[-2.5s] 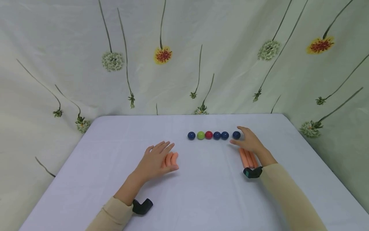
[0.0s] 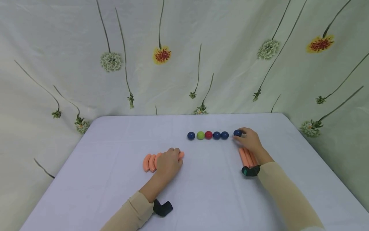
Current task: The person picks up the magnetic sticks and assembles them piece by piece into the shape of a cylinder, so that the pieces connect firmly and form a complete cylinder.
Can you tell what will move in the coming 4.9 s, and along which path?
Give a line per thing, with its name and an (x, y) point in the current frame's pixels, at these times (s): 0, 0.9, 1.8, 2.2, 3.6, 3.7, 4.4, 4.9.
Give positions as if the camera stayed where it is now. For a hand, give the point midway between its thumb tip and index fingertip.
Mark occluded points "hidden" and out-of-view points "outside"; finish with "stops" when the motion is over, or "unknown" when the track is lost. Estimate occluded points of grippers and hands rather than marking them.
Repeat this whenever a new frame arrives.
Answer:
dark blue magnetic ball: (238, 133) (233, 133) (222, 137) (217, 138) (202, 147) (202, 147) (201, 149) (204, 152)
curved peach magnetic stick: (180, 156) (180, 150) (183, 149) (186, 148) (192, 150) (192, 150) (192, 151) (195, 152)
left hand: (172, 157) (173, 150) (177, 148) (179, 148) (186, 149) (186, 149) (187, 150) (189, 152)
right hand: (229, 133) (224, 133) (212, 137) (208, 138) (193, 147) (193, 147) (192, 149) (195, 151)

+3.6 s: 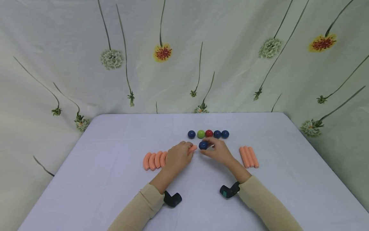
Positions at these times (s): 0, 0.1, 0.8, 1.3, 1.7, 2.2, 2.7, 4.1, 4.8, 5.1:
dark blue magnetic ball: (203, 146) (202, 146) (202, 148) (204, 151) (209, 154) (214, 155) stops
curved peach magnetic stick: (192, 149) (192, 149) (192, 149) (195, 151) (201, 151) (208, 150) (210, 148) (208, 146) stops
curved peach magnetic stick: hidden hidden hidden hidden (168, 158) (168, 158) (168, 158) hidden (175, 167) (178, 165)
left hand: (187, 148) (187, 148) (187, 149) (189, 151) (194, 151) (203, 148) (204, 146) (166, 151) (170, 153) (170, 155)
right hand: (194, 146) (193, 146) (192, 148) (196, 150) (200, 153) (205, 155) stops

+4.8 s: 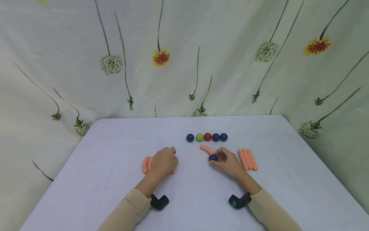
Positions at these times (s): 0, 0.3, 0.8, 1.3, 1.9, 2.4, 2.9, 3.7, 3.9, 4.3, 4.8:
curved peach magnetic stick: (174, 170) (177, 168) (181, 167) (195, 168) (202, 169) (205, 169) stops
left hand: (168, 156) (169, 158) (176, 157) (186, 160) (191, 166) (194, 166) stops

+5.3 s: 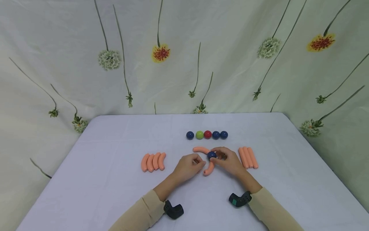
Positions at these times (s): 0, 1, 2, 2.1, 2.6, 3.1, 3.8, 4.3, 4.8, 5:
dark blue magnetic ball: (212, 155) (210, 153) (203, 155) (202, 156) (199, 160) (192, 161) (190, 163) stops
curved peach magnetic stick: (201, 150) hidden (196, 170) (197, 172) (202, 176) stops
curved peach magnetic stick: (210, 169) (214, 167) (214, 158) (213, 157) (211, 156) (203, 155) (198, 154) stops
left hand: (197, 163) (204, 153) (198, 156) (198, 157) (194, 161) (188, 162) (185, 163) (188, 158) (191, 161) (191, 161)
right hand: (204, 155) (205, 153) (202, 157) (202, 157) (203, 156) (204, 154) (214, 134) (216, 130) (216, 134) (216, 134)

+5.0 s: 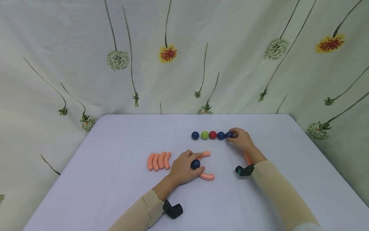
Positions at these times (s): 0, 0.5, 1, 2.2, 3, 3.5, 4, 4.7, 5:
dark blue magnetic ball: (195, 164) (195, 165) (195, 164) (195, 164) (195, 164) (195, 164) (196, 164) (200, 171) (200, 173)
dark blue magnetic ball: (229, 135) (230, 135) (231, 135) (216, 147) (214, 152) (214, 153) (214, 153) (212, 153) (210, 154)
curved peach magnetic stick: (206, 176) (206, 177) (206, 177) (206, 176) (206, 177) (206, 177) (207, 177) (213, 178) (214, 180)
right hand: (221, 135) (221, 135) (223, 135) (207, 147) (206, 152) (206, 152) (206, 152) (206, 152) (203, 154)

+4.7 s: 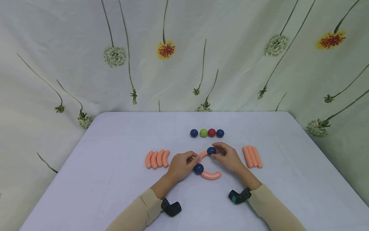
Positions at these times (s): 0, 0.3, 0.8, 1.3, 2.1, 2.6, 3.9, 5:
dark blue magnetic ball: (211, 151) (209, 152) (206, 154) (203, 153) stops
dark blue magnetic ball: (220, 133) (220, 133) (220, 133) (220, 133) (220, 133) (220, 133) (224, 134) (221, 145)
curved peach magnetic stick: (201, 156) (200, 158) (198, 161) (195, 161) stops
right hand: (204, 150) (202, 152) (201, 154) (202, 149) (213, 131) (213, 133) (215, 134) (212, 146)

